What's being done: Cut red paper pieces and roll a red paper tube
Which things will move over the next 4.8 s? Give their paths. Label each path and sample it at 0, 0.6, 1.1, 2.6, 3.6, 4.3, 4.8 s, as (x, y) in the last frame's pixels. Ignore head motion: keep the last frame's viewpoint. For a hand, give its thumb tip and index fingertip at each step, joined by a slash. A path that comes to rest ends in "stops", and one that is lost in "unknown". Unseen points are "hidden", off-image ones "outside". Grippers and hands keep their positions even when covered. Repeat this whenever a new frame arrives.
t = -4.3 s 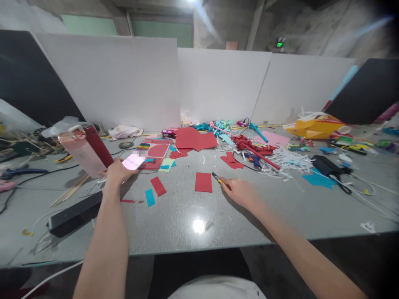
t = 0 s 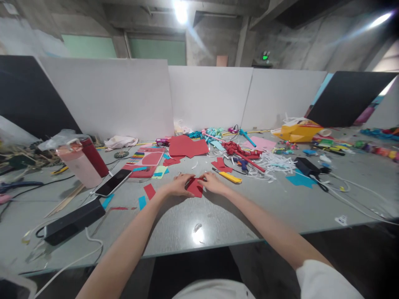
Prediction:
small red paper rectangle: (195, 188) (195, 185) (195, 184) (198, 175) stops
left hand: (194, 196)/(196, 175) (194, 196)/(194, 172) (194, 196)/(195, 173) (191, 177)/(191, 178) (188, 178)/(192, 177) stops
right hand: (198, 180)/(200, 179) (198, 181)/(198, 179) (197, 178)/(195, 178) (206, 174)/(205, 172) (207, 175)/(205, 178) stops

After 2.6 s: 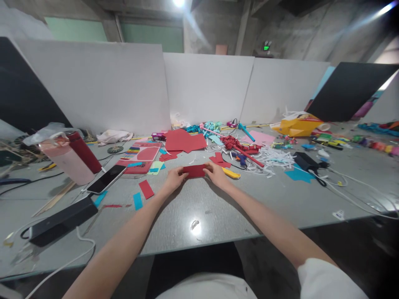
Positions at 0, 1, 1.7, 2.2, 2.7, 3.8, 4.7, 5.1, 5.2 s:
short white stick: hidden hidden hidden hidden hidden (193, 175) (191, 169) (190, 166) (190, 166)
left hand: (188, 174)/(188, 174) (185, 174)/(189, 174) (184, 174)/(189, 173) (184, 173)/(187, 173) (184, 174)/(186, 174) (184, 170)/(185, 166) (186, 172)/(188, 168) (188, 173)/(193, 170) (188, 171)/(193, 168)
right hand: (203, 170)/(202, 168) (204, 171)/(203, 174) (204, 172)/(203, 175) (203, 172)/(203, 175) (203, 172)/(203, 175) (204, 171)/(204, 175) (203, 171)/(203, 168) (199, 175)/(197, 173) (198, 174)/(198, 175)

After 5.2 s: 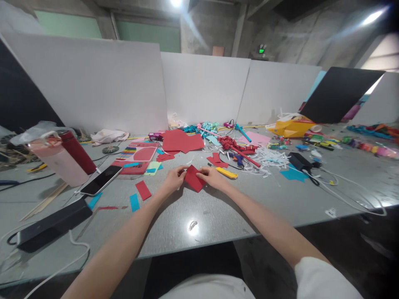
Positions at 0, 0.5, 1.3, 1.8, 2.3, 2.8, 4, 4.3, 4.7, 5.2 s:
left hand: (186, 171)/(190, 169) (192, 177)/(194, 161) (187, 166)/(191, 162) (194, 174)/(198, 168) (192, 171)/(199, 171) (194, 172)/(200, 170) (194, 173)/(201, 172) (195, 175)/(204, 182) (192, 169)/(203, 178) (188, 169)/(188, 174)
right hand: (196, 174)/(195, 176) (198, 171)/(196, 173) (195, 179)/(196, 160) (190, 197)/(193, 160) (191, 194)/(194, 159) (190, 196)/(193, 160) (190, 194)/(191, 161) (198, 169)/(193, 172) (201, 165)/(200, 169) (203, 165)/(203, 168)

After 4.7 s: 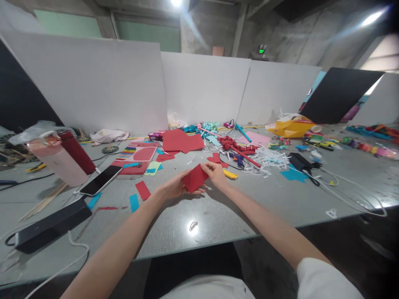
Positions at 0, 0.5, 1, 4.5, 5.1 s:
small red paper rectangle: (195, 178) (196, 174) (196, 178) (164, 163) (164, 163)
short white stick: hidden (194, 166) (194, 170) (154, 165) (154, 164)
left hand: (192, 169)/(203, 179) (188, 169)/(189, 174) (189, 171)/(190, 177) (158, 163)/(161, 168) (158, 163)/(160, 167)
right hand: (201, 165)/(200, 169) (204, 165)/(203, 169) (200, 171)/(199, 173) (194, 122)/(196, 130) (210, 143)/(209, 146)

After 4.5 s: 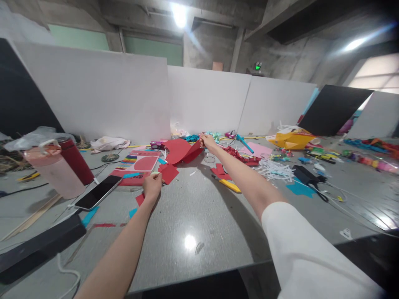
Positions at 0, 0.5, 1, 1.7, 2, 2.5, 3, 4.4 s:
short white stick: (156, 175) (155, 174) (155, 174) (155, 167) hidden hidden hidden hidden
large notched red paper sheet: (185, 150) (191, 153) (209, 119) (206, 168) (200, 178) (204, 183) stops
large red paper sheet: hidden hidden (191, 152) (191, 152) (191, 152) (191, 152) (188, 152) (195, 127)
left hand: (160, 174)/(163, 179) (160, 174)/(162, 178) (159, 174)/(162, 178) (163, 177)/(163, 173) (195, 189)/(193, 180) (200, 195)/(200, 196) (199, 198)/(202, 194) (199, 198)/(200, 195)
right hand: (198, 132)/(201, 140) (214, 154)/(213, 157) (230, 122)/(226, 120) (230, 164)/(227, 160) (222, 173)/(220, 176) (227, 171)/(231, 181) (188, 164)/(191, 159) (206, 139)/(203, 133)

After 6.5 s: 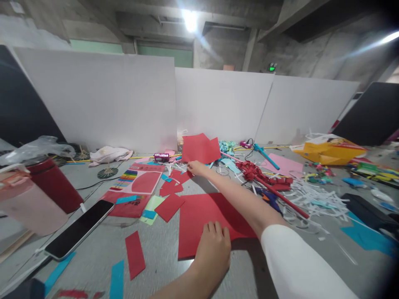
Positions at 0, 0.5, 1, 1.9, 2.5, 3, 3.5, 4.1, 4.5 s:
large notched red paper sheet: (218, 218) (218, 218) (218, 218) (218, 218) (213, 213) (223, 236) (225, 265) (206, 236) (207, 238)
long white straw: hidden hidden hidden (182, 160) (230, 173) (281, 229) (222, 252) (220, 251) (220, 257)
left hand: (226, 246)/(222, 236) (228, 250)/(221, 237) (228, 245)/(223, 236) (227, 244)/(222, 237) (205, 240)/(208, 234) (201, 255)/(206, 250) (188, 283)/(190, 283) (202, 264)/(200, 242) (209, 269)/(201, 237)
right hand: (189, 168)/(189, 169) (187, 162)/(189, 158) (185, 164)/(188, 166) (191, 166)/(191, 168) (243, 187)/(244, 193) (306, 254)/(301, 255) (259, 262)/(243, 248) (241, 257)/(227, 242) (239, 262)/(225, 249)

